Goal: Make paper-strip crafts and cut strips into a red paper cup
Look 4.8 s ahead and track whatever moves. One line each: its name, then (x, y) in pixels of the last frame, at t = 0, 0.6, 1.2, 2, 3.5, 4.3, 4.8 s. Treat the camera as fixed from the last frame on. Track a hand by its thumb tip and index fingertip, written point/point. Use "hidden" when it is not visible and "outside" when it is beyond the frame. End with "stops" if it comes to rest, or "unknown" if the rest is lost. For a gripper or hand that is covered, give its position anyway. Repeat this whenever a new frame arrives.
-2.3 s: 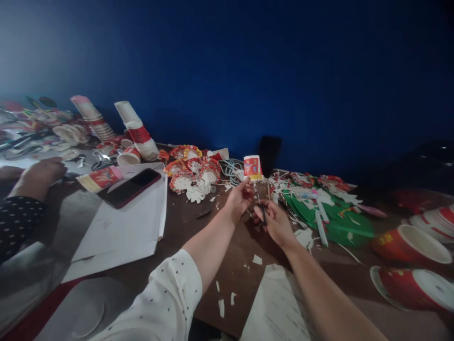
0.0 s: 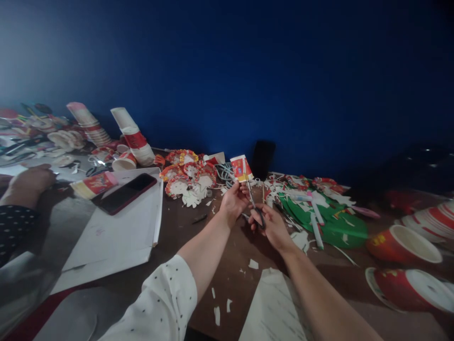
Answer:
small red and yellow paper cup: (241, 169) (251, 169) (256, 172) (245, 167) hidden (254, 183) (253, 182)
black-handled scissors: (255, 208) (264, 203) (261, 211) (263, 203) (264, 205) (269, 201) (269, 204)
left hand: (239, 180)/(240, 182) (247, 182)/(248, 184) (251, 185)/(250, 187) (243, 182)/(243, 181) unknown
right hand: (252, 212)/(251, 208) (261, 206)/(258, 202) (252, 210)/(254, 202) (259, 206)/(256, 203) (258, 206)/(258, 201) (263, 203)/(263, 199) (263, 204)/(263, 200)

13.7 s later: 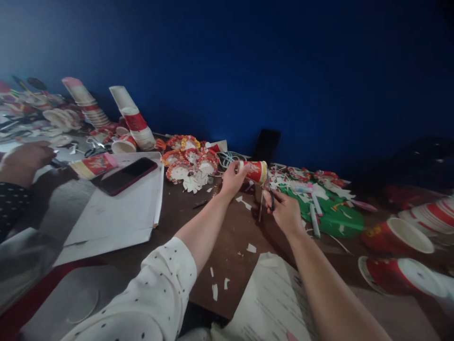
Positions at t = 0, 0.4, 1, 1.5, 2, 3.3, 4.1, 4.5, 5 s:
right hand: (265, 191)/(262, 198) (263, 191)/(261, 190) (267, 189)/(263, 194) (264, 191)/(262, 196) (266, 190)/(262, 195) (264, 191)/(263, 187) (266, 190)/(265, 201) (264, 191)/(261, 191) (261, 194)/(260, 191)

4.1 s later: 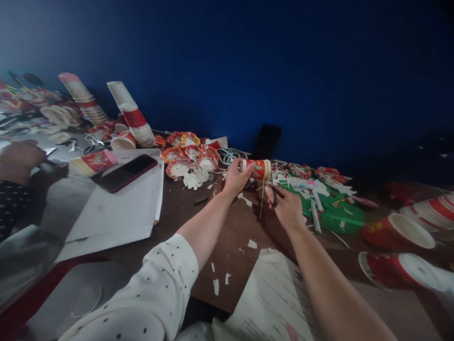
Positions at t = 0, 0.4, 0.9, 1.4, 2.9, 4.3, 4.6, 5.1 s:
right hand: (267, 186)/(266, 197) (265, 188)/(262, 188) (262, 190)/(260, 188) (264, 189)/(262, 188) (263, 190)/(262, 189) (264, 188)/(262, 189) (267, 187)/(265, 187) (269, 186)/(267, 194)

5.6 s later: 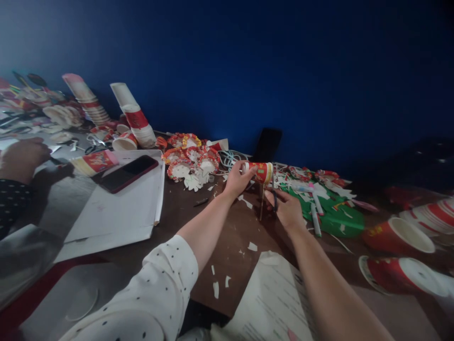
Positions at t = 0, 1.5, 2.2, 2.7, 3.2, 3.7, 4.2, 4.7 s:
right hand: (266, 190)/(264, 189) (265, 192)/(265, 191) (266, 192)/(265, 191) (266, 192)/(266, 190) (270, 192)/(268, 192) (273, 188)/(272, 195) (267, 193)/(268, 191) (266, 196)/(267, 192)

